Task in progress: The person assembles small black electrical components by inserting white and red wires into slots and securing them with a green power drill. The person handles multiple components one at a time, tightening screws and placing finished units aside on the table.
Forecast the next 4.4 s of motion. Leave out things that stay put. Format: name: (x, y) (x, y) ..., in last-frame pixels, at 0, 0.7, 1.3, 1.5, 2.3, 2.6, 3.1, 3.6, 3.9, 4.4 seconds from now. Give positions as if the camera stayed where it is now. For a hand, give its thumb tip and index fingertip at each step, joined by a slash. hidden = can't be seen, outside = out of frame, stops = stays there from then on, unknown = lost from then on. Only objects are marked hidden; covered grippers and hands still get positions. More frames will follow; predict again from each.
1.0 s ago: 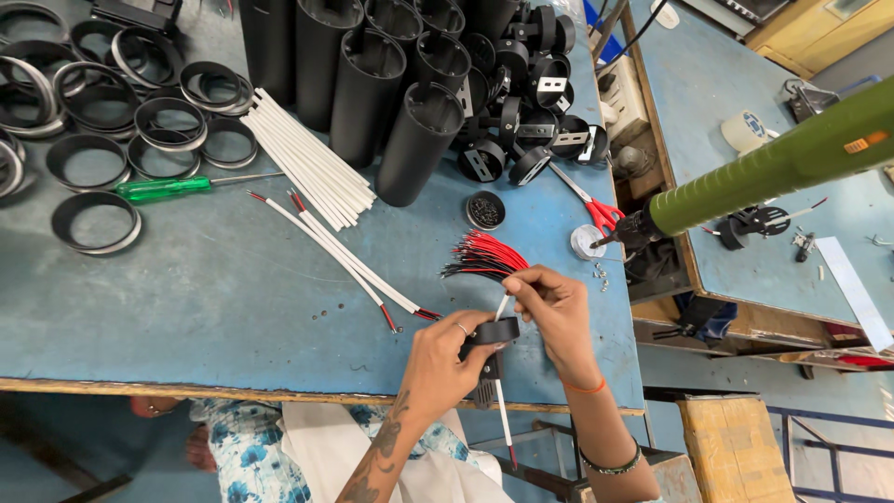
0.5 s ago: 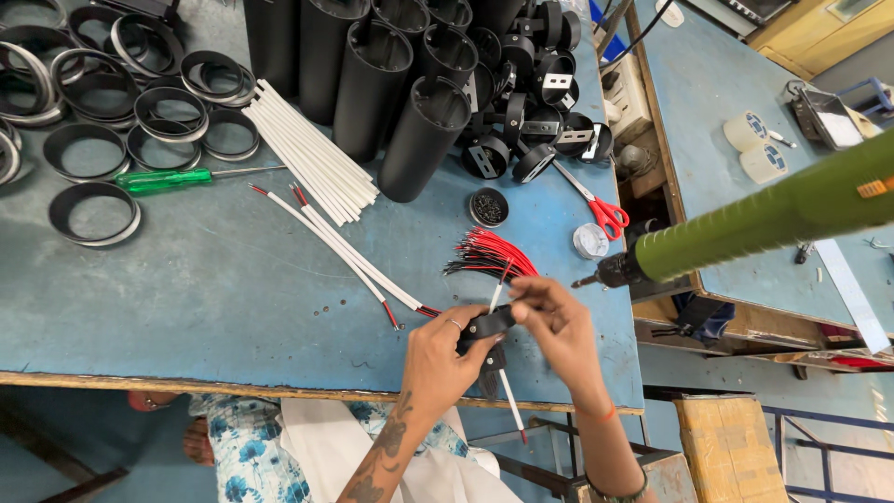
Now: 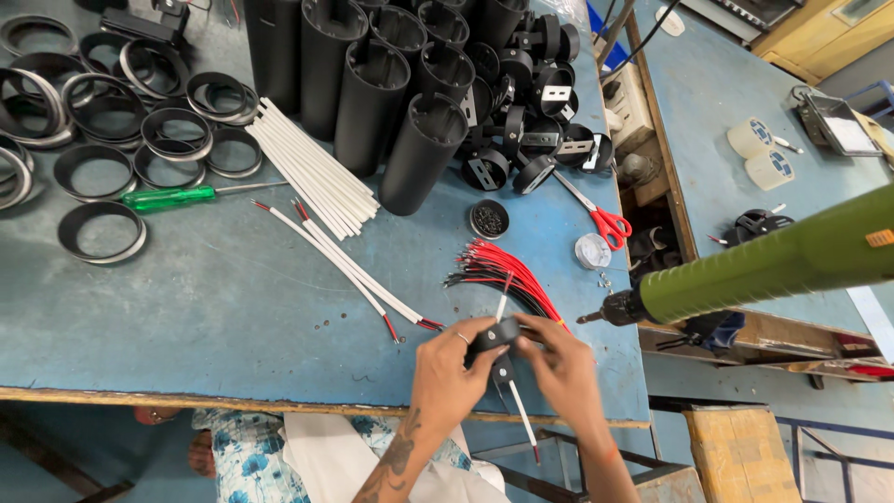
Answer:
black round fixture with white-sleeved wire: (496, 347) (504, 358) (502, 350) (503, 352) (503, 353) (504, 352) (507, 350) (502, 352) (494, 351) (509, 359)
green power drill: (761, 265) (757, 253) (744, 315) (735, 323) (720, 320) (716, 323) (707, 336) (749, 309) (856, 278) (856, 278)
left hand: (502, 347)/(493, 318) (507, 354)/(512, 322) (503, 348)/(505, 322) (502, 349)/(505, 324) (508, 353)/(507, 328) (508, 352)/(508, 326) (506, 351)/(508, 322) (506, 351)/(503, 324) (494, 351)/(480, 321) (471, 359)/(452, 317)
right hand: (528, 343)/(523, 319) (852, 268)/(798, 208) (887, 362)/(744, 297) (878, 382)/(721, 302) (828, 379)/(684, 302) (822, 380)/(683, 304) (809, 399)/(673, 306) (827, 373)/(739, 291) (578, 369)/(621, 318) (531, 361)/(529, 330)

